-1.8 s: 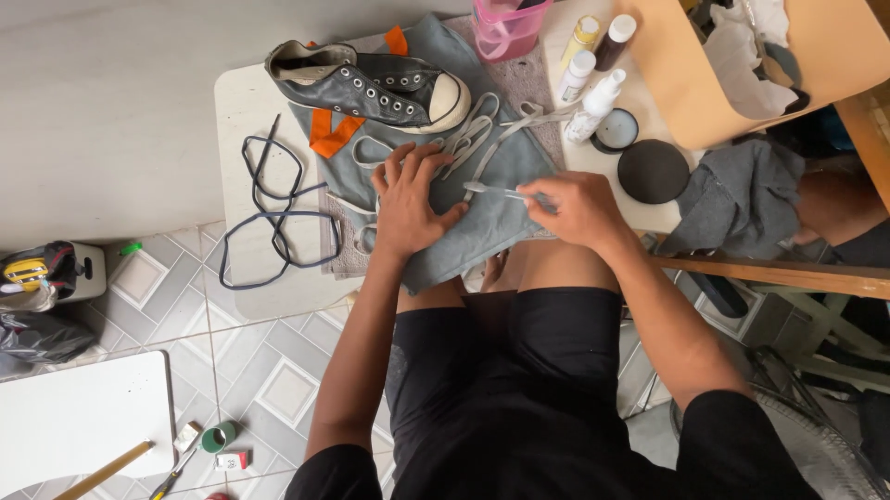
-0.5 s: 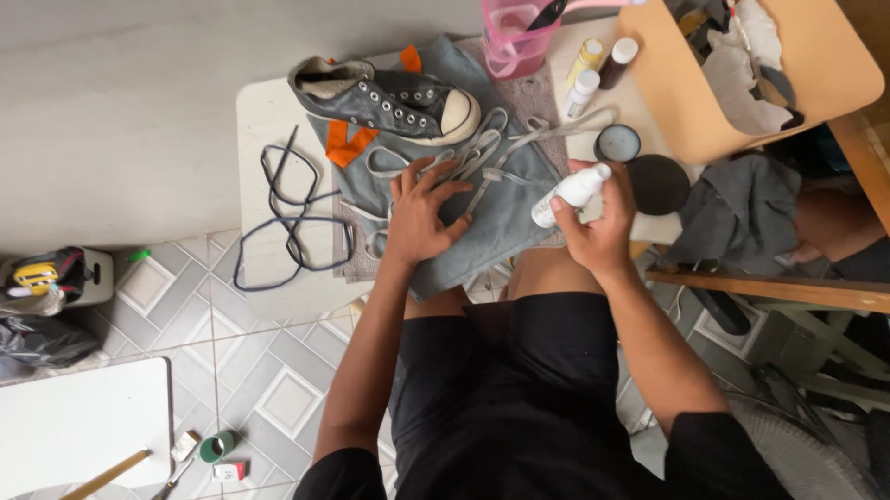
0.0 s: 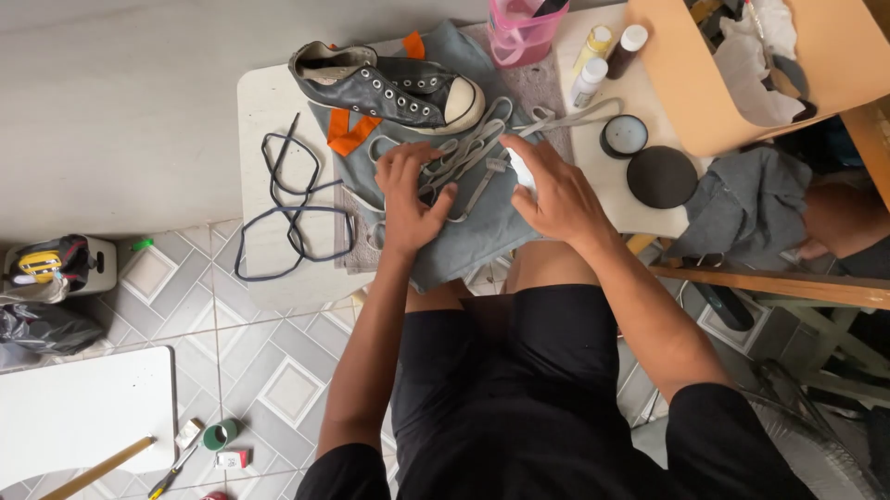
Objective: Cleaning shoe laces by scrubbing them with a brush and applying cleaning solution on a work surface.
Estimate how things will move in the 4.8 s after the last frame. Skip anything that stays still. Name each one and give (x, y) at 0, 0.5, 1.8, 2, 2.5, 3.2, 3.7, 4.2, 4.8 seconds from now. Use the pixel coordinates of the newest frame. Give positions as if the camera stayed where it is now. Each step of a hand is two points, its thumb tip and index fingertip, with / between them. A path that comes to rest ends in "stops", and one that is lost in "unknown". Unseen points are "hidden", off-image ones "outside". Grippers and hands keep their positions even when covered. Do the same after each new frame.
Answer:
clear toothbrush: (501, 167) (501, 167) (501, 167) (501, 167) (501, 167) (501, 167) (501, 167) (528, 104) outside
white spray bottle: (521, 167) (520, 183) (622, 113) (545, 162) (512, 175) (596, 103) (580, 107) stops
left hand: (454, 188)/(443, 156) (418, 170)/(419, 151) (414, 173)/(418, 158) (415, 173)/(418, 156) (413, 171)/(417, 157) (414, 173)/(418, 160) (416, 173)/(419, 157) (455, 185)/(439, 156) (452, 189)/(438, 157)
right hand: (521, 187)/(504, 138) (513, 198)/(499, 155) (600, 124)/(639, 66) (542, 182)/(526, 132) (522, 189)/(491, 154) (578, 114)/(618, 56) (593, 126)/(658, 72) (570, 126)/(560, 112) outside

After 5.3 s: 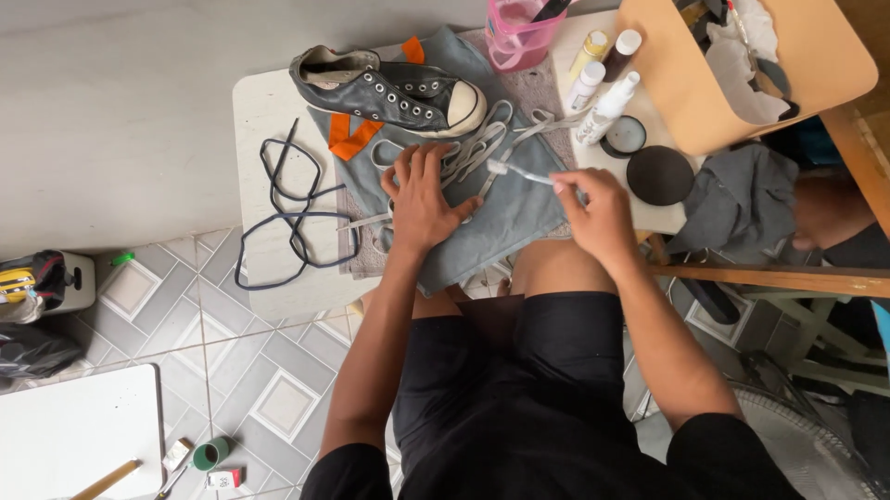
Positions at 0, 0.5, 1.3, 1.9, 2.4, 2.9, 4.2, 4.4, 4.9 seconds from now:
clear toothbrush: (535, 176) (527, 186) (544, 167) (547, 93) (551, 19) (546, 166) (541, 189) (545, 180) (558, 160)
left hand: (480, 200)/(450, 149) (483, 203)/(452, 149) (484, 202)/(454, 148) (480, 201)/(452, 148) (481, 205)/(454, 152) (481, 204)/(455, 153) (480, 207)/(457, 154) (481, 207)/(462, 156) (478, 210)/(482, 187)
right hand: (559, 183)/(555, 181) (547, 194)/(537, 193) (552, 187)/(554, 189) unknown

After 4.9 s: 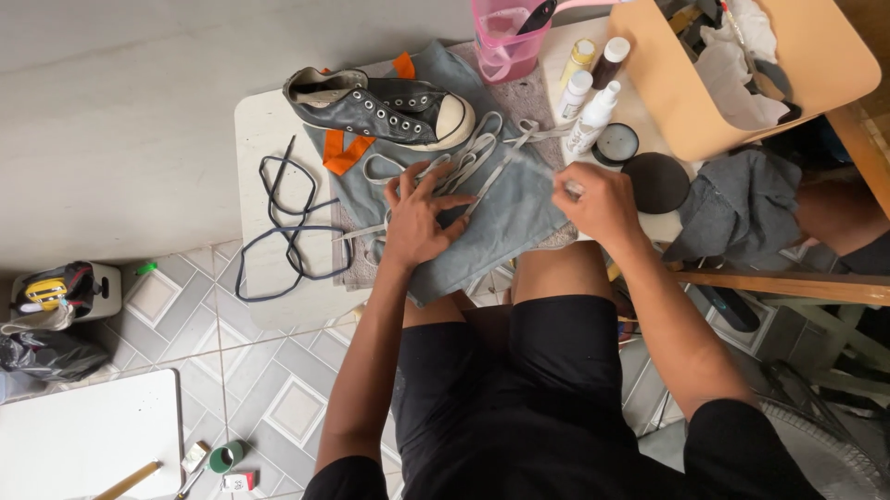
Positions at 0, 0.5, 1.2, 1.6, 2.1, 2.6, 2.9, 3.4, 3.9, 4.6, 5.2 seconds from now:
clear toothbrush: (542, 171) (526, 191) (529, 181) (525, 187) (532, 172) (539, 163) (536, 177) (514, 208) (528, 182) (525, 185) (515, 203)
left hand: (470, 220)/(473, 198) (469, 220)/(476, 203) (468, 223)/(475, 208) (468, 223)/(474, 208) (465, 225)/(472, 210) (464, 228)/(469, 216) (460, 229)/(463, 223) (485, 241)/(482, 205) (484, 235)/(477, 216) (481, 245)/(475, 216) (482, 243)/(476, 215)
right hand: (556, 185)/(560, 185) (551, 196)/(555, 193) (548, 196)/(548, 194) (547, 190)/(551, 188) (547, 193)/(548, 187) (554, 181)/(556, 175) (555, 182)/(557, 178) (531, 222)/(531, 219) (541, 202)/(545, 202) (536, 202)/(542, 201) (536, 203)/(537, 205)

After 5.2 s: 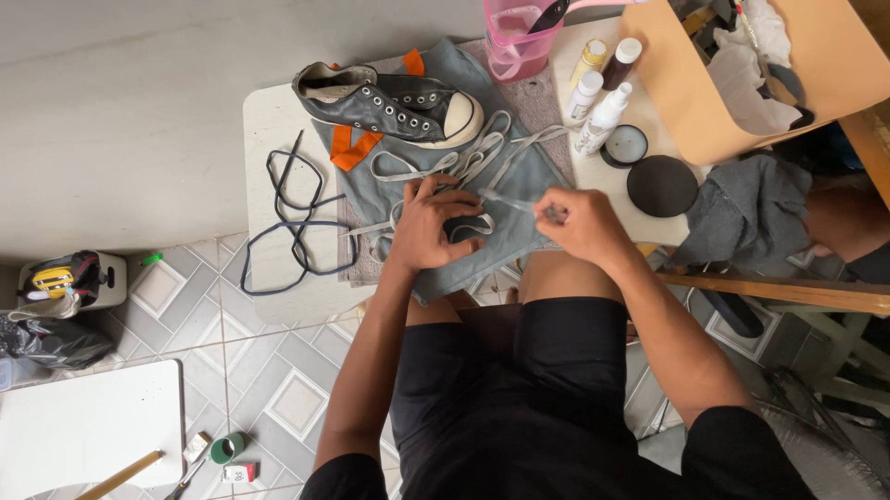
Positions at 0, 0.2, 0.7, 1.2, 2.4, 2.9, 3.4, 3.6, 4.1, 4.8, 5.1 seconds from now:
clear toothbrush: (521, 204) (535, 178) (542, 171) (521, 209) (544, 166) (538, 177) (521, 208) (547, 168) (531, 193) (536, 186) (539, 184)
left hand: (488, 243)/(481, 215) (486, 244)/(480, 216) (485, 242)/(477, 224) (489, 243)/(481, 202) (492, 239)/(476, 220) (490, 239)/(473, 225) stops
right hand: (542, 204)/(544, 206) (551, 196)/(554, 195) (559, 184)/(563, 181) (534, 219)/(536, 214) (549, 190)/(555, 190) (547, 199)/(553, 196) (541, 209)/(546, 209) (554, 190)/(559, 190) (546, 202)/(552, 206) stops

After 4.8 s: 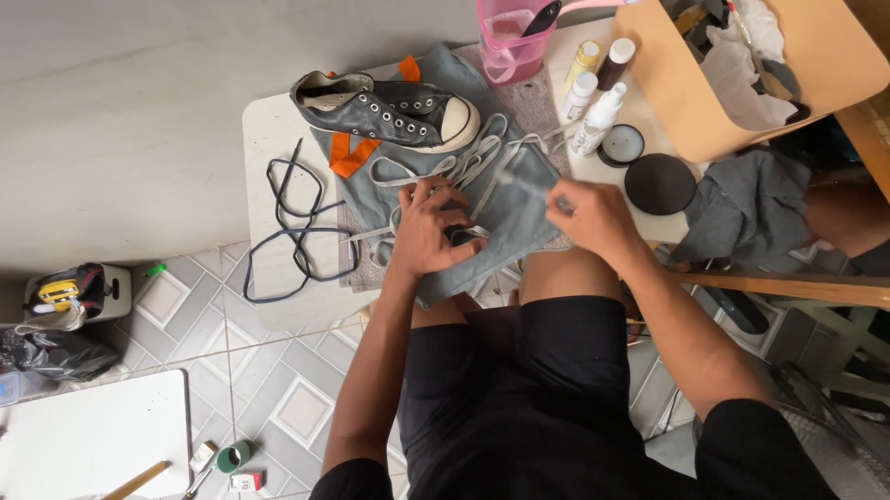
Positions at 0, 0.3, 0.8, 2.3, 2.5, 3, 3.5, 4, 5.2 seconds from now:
clear toothbrush: (534, 189) (537, 186) (533, 192) (529, 188) (529, 189) (521, 217) (520, 210) (523, 221) (545, 178)
light grey shoelaces: (474, 164) (475, 164) (475, 164) (486, 157) (482, 157) (484, 160) (488, 163) (496, 165) (489, 159)
left hand: (489, 241)/(468, 234) (488, 243)/(468, 233) (488, 242)/(469, 232) (478, 219)/(489, 175) (475, 220)/(489, 179) (479, 220)/(496, 187) (484, 237)/(499, 187) (480, 244)/(499, 183) (480, 247)/(499, 157)
right hand: (543, 208)/(551, 214) (544, 205)/(548, 208) (547, 208)/(549, 206) (545, 202)/(550, 204) (547, 199)/(548, 200) (537, 221)/(539, 227) (538, 220)/(548, 225) (541, 228)/(548, 232) (560, 193)/(567, 201)

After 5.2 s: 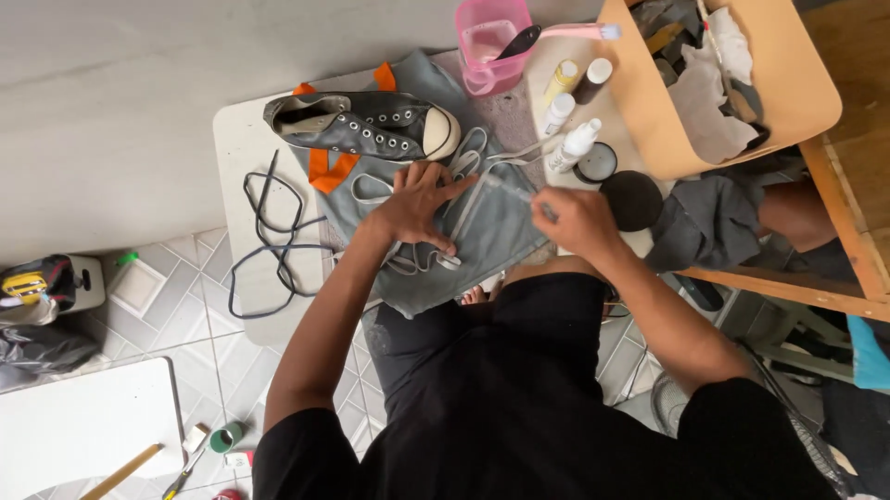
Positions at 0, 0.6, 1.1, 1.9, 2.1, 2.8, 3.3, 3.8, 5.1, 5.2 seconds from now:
clear toothbrush: (519, 193) (511, 196) (513, 196) (507, 199) (527, 181) (506, 201) (519, 182) (533, 176) (497, 221) (527, 189)
left hand: (457, 260)/(474, 170) (458, 261)/(474, 193) (462, 240)/(471, 207) (459, 233)/(466, 217) (459, 232)/(467, 217) (457, 234)/(473, 202) (455, 236)/(473, 203) (455, 238)/(468, 212) (459, 227)/(443, 203) (459, 227)/(442, 203)
right hand: (532, 208)/(540, 215) (529, 206)/(535, 205) (527, 203)/(533, 209) (529, 206)/(533, 209) (538, 196)/(541, 196) (524, 205)/(530, 207) (533, 195)/(538, 200) (542, 198)/(545, 198) (512, 234)/(518, 240) (529, 216)/(534, 222)

